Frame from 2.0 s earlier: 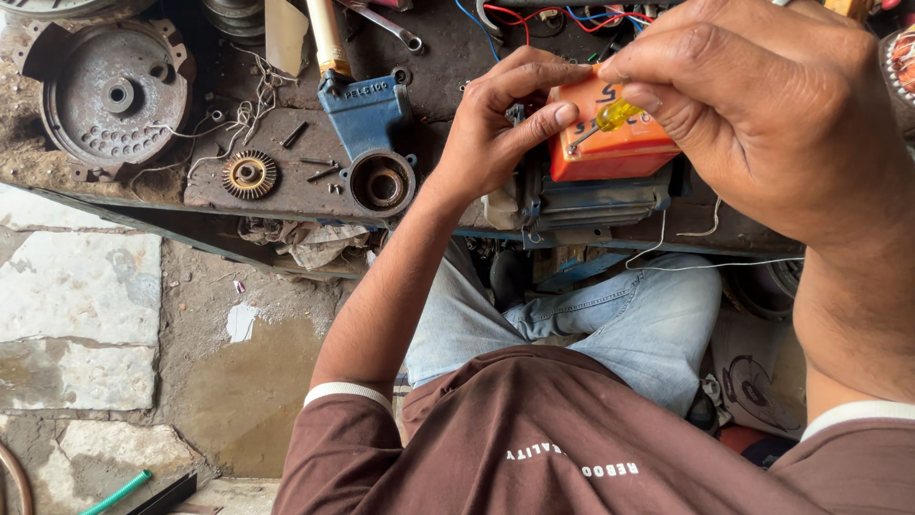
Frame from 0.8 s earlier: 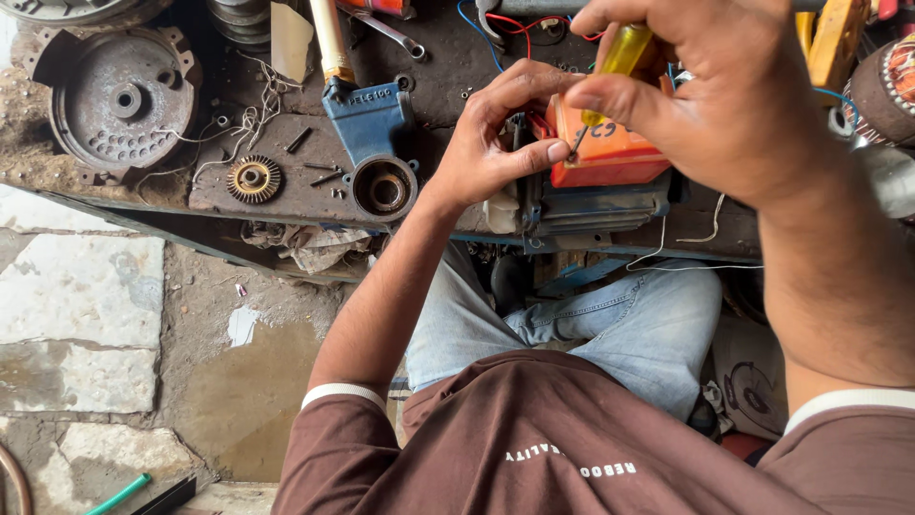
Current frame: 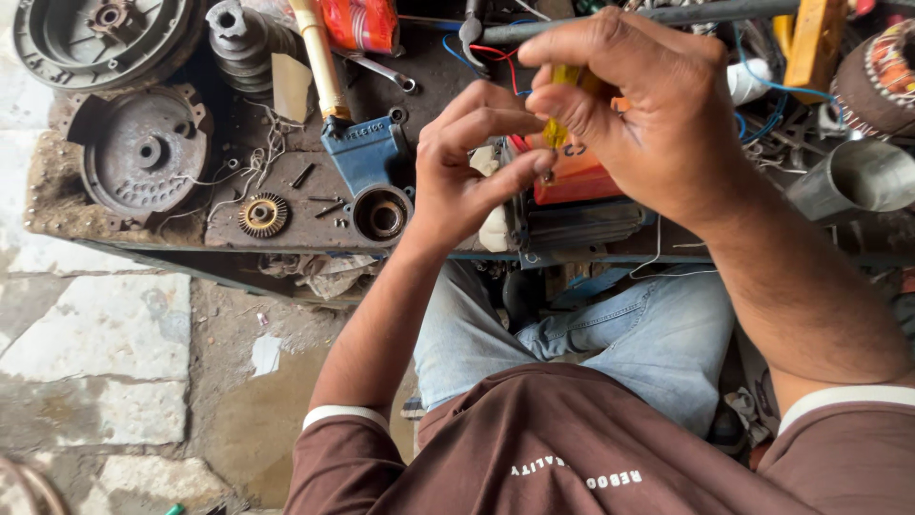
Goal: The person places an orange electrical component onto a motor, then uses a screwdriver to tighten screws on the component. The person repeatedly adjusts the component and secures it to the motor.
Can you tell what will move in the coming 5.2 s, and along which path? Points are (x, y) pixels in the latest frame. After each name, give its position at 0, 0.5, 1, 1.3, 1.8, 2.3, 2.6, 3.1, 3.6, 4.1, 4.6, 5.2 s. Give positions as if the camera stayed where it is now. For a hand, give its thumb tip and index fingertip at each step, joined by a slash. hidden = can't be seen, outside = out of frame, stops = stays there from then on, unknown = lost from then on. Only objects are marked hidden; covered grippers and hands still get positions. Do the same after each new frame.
yellow-handled screwdriver: (559, 109) (574, 98) (559, 107) (576, 86) (573, 97) (583, 103) (562, 101) (584, 85) (589, 109) (561, 119) (586, 100) (774, 127)
left hand: (551, 158)/(534, 123) (576, 149)/(547, 126) (555, 141)/(558, 123) (571, 137)/(552, 112) (576, 151)/(554, 116) (576, 153)/(557, 123) (572, 150)/(577, 111) (574, 144)/(575, 106) (568, 157)/(561, 121) (554, 149)/(568, 133) (581, 147)/(570, 112) (601, 174)/(604, 99)
right hand: (539, 91)/(545, 51) (535, 84)/(587, 59) (569, 66)/(555, 40) (560, 67)/(586, 48) (541, 100)/(585, 62) (545, 96)/(582, 65) (556, 101)/(557, 64) (548, 79)/(577, 31) (543, 102)/(579, 70) (566, 99)/(569, 63) (588, 60)/(626, 38) (832, 66)/(806, 71)

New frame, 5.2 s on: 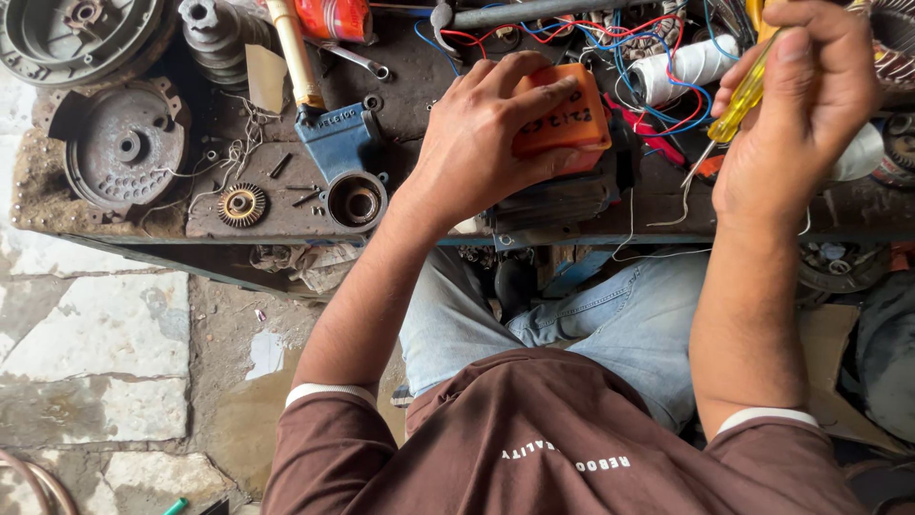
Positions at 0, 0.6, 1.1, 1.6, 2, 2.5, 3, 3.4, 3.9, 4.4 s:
yellow-handled screwdriver: (741, 103) (734, 234) (664, 309) (645, 310) (626, 315) (599, 297) (592, 292) (676, 225) hidden hidden
small metal screw: hidden hidden hidden hidden hidden hidden hidden (624, 206) (615, 161) (615, 156)
left hand: (573, 157)/(571, 82) (500, 290)/(487, 270) (308, 232)/(299, 219) (304, 219)/(297, 220) (300, 225)/(296, 221) (525, 294)/(521, 279) (548, 292)/(568, 262) (536, 251)/(515, 228) (504, 247)/(448, 205) (502, 238)/(443, 185)
right hand: (792, 38)/(769, 45) (757, 202)/(730, 210) (652, 279)/(640, 280) (628, 283)/(616, 280) (606, 288)/(595, 286) (574, 305)/(573, 290) (563, 296)/(566, 279) (631, 216)/(632, 208) (622, 164)/(624, 146) (624, 166)/(627, 149)

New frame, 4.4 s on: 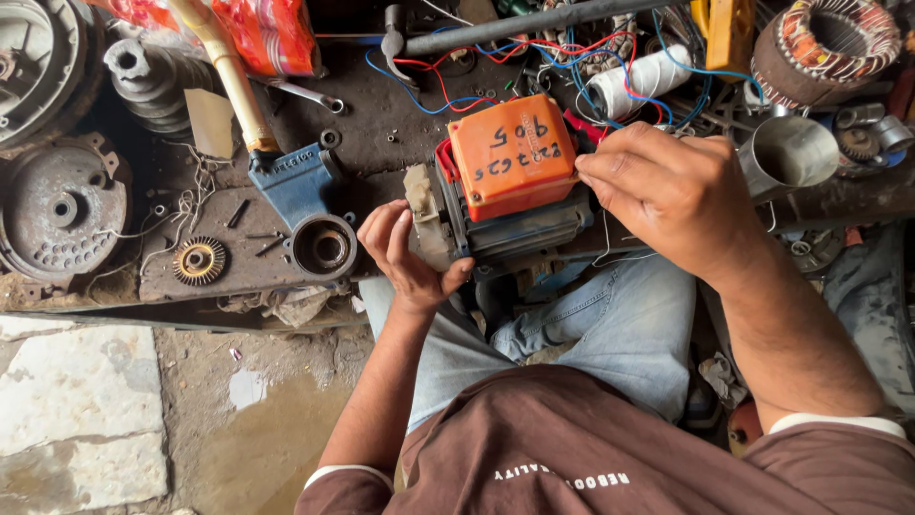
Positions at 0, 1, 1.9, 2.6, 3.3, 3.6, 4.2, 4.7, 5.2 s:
yellow-handled screwdriver: hidden hidden (696, 96) (637, 97) (616, 91) (607, 85) (589, 79) (598, 83) (588, 81)
left hand: (473, 259)/(403, 213) (550, 188)/(529, 104) (533, 181)/(533, 111) (533, 182)/(531, 113) (533, 179)/(532, 109) (532, 179)/(531, 109) (555, 176)/(533, 102) (605, 141)/(578, 91) (605, 110)/(571, 84)
right hand: (587, 177)/(588, 161) (590, 175)/(578, 158) (681, 117)/(674, 73) (641, 86)/(634, 51) (639, 62)/(600, 70) (642, 27)/(605, 53) (615, 28)/(583, 48) (607, 49)/(621, 41) (579, 40)/(599, 45)

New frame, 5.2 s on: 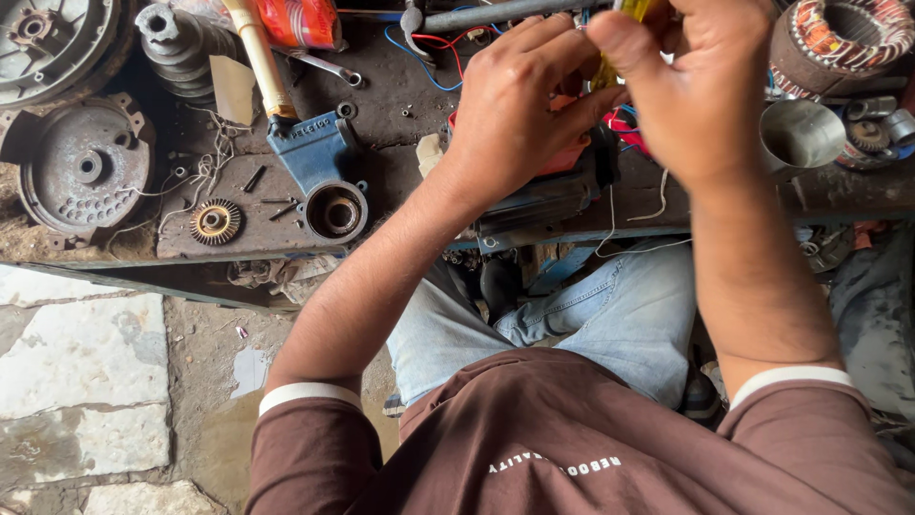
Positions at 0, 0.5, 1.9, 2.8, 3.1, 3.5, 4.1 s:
yellow-handled screwdriver: (608, 64) (628, 74) (645, 100) (614, 137) (610, 134) (602, 137) hidden
motor with orange terminal box: (529, 129) (529, 129) (549, 139) (558, 134) (558, 134) (556, 138) (554, 139)
left hand: (622, 96)/(591, 68) (626, 127)/(609, 87) (571, 167)/(594, 88) (574, 161)/(582, 68) (578, 161)/(587, 69) (578, 169)/(578, 82) (572, 169)/(572, 92)
right hand: (602, 23)/(621, 31) (653, 18)/(657, 34) (684, 69)/(688, 62) (683, 15)/(671, 79) (708, 19)/(670, 86) (668, 39)/(671, 91) (668, 59)/(647, 123)

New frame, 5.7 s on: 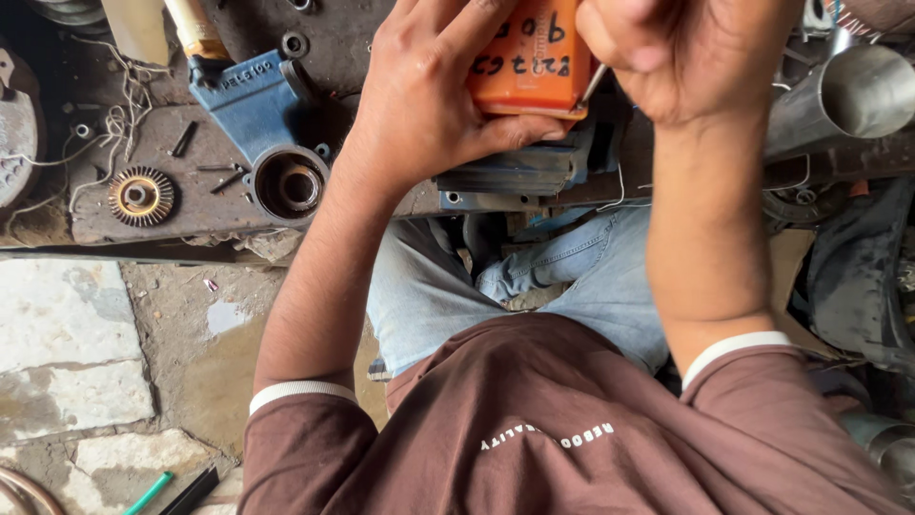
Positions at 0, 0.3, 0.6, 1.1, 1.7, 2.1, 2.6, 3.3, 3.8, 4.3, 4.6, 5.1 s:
yellow-handled screwdriver: hidden (602, 86) (629, 30) (633, 29) (638, 27) (671, 32) (629, 54) (585, 77) (612, 28) (569, 72) (588, 73) (585, 81)
motor with orange terminal box: (526, 66) (527, 66) (520, 64) (520, 60) (525, 61) (524, 62) (522, 60) (512, 64) (505, 58) (502, 57) (517, 53) (508, 62)
small metal screw: hidden (582, 104) (575, 101) (578, 101) (582, 101) (585, 102) (578, 102) (569, 102) stops
left hand: (547, 136)/outside (550, 137)/outside (550, 128)/outside (550, 133)/outside (554, 121)/outside (551, 120)/outside (549, 114)/outside (546, 119)/outside (532, 102)/outside (538, 110)/outside (541, 104)/outside (534, 108)/outside

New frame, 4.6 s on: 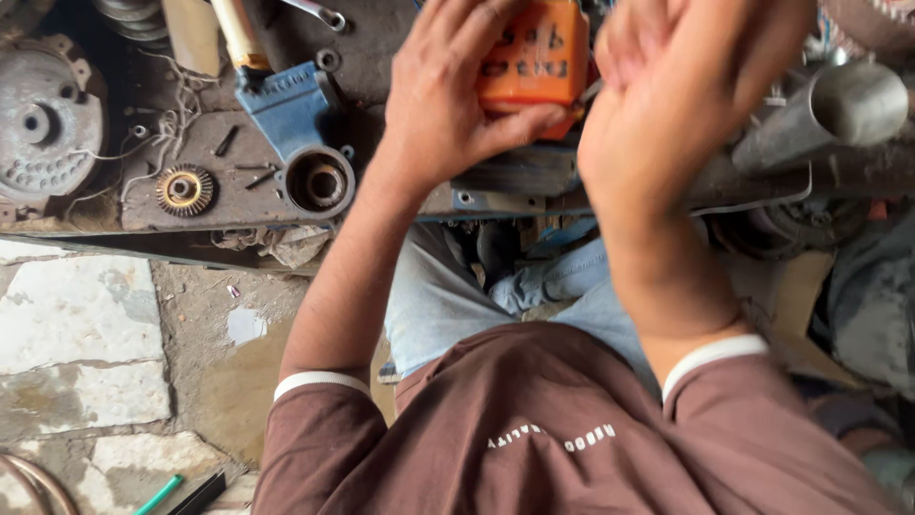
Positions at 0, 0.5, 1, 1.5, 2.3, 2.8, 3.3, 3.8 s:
yellow-handled screwdriver: (592, 89) (589, 94) (585, 100) (601, 77) (611, 83) (634, 76) (615, 73) (610, 85)
right hand: outside/(662, 32) outside/(649, 71) outside/(661, 38) outside/(645, 40) outside (712, 27)/(691, 59) outside/(682, 44) outside/(660, 55)

